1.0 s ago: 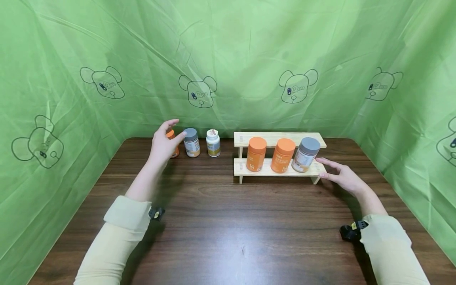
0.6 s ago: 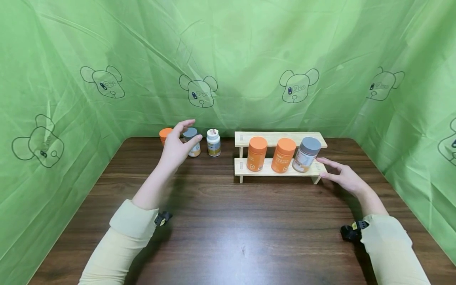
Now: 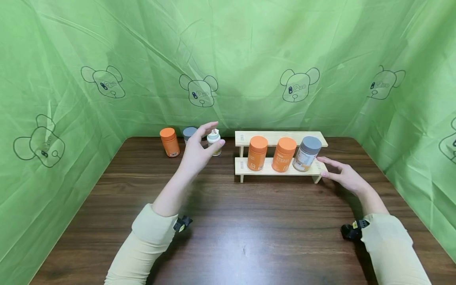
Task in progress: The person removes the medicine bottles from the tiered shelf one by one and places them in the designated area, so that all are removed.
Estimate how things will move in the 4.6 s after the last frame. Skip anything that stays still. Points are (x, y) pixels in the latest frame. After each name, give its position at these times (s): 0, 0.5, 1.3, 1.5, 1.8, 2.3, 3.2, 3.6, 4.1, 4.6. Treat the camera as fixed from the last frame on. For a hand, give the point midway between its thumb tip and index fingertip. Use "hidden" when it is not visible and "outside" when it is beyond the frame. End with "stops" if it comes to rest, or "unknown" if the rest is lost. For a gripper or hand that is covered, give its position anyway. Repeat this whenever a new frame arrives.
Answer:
orange medicine bottle: (257, 154) (257, 154) (257, 154) (258, 154) (258, 154) (256, 156) (244, 155) (231, 153) (220, 155) (214, 156)
left hand: (220, 131) (242, 140) (259, 145) (260, 145) (259, 145) (258, 147) (244, 145) (229, 144) (218, 147) (211, 148)

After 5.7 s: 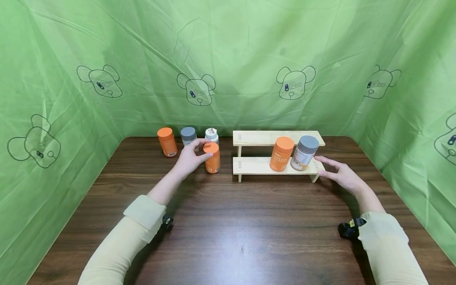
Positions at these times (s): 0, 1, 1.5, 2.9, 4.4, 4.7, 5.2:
orange medicine bottle: (281, 154) (281, 154) (281, 154) (281, 154) (280, 154) (277, 154) (268, 153)
left hand: (209, 147) (233, 136) (249, 135) (282, 147) (281, 145) (279, 144) (269, 142)

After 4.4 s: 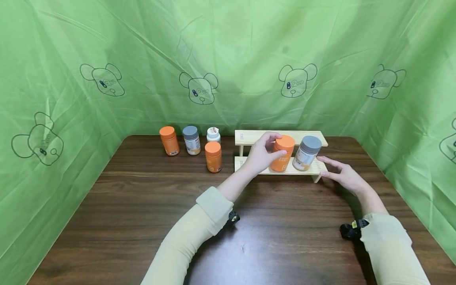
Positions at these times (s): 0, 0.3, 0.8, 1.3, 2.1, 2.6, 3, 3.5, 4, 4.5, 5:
orange medicine bottle: (282, 154) (280, 154) (270, 153) (255, 152) (229, 144) (204, 141) (191, 143) (186, 148) (190, 155) stops
left hand: (284, 145) (281, 144) (272, 142) (254, 139) (223, 134) (196, 132) (183, 134) (179, 141) (183, 148) (185, 150) (183, 144)

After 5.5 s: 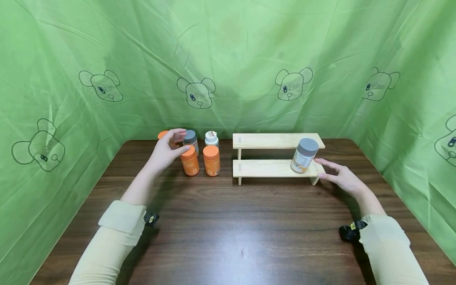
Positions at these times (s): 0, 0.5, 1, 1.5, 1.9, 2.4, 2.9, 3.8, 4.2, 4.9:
left hand: (185, 138) (201, 129) (223, 122) (249, 123) (271, 129) (290, 136) (306, 145) (309, 148) stops

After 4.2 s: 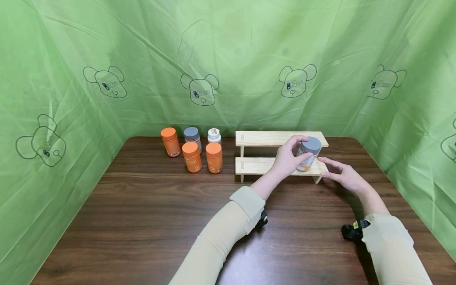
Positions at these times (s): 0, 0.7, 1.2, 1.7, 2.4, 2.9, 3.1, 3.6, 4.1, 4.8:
gray-capped medicine bottle: (308, 154) (306, 155) (298, 154) (286, 151) (265, 146) (250, 143) (243, 141) (218, 137) (194, 139) (171, 145)
left hand: (312, 146) (310, 148) (301, 146) (290, 141) (266, 135) (250, 132) (241, 132) (214, 126) (187, 131) (162, 137)

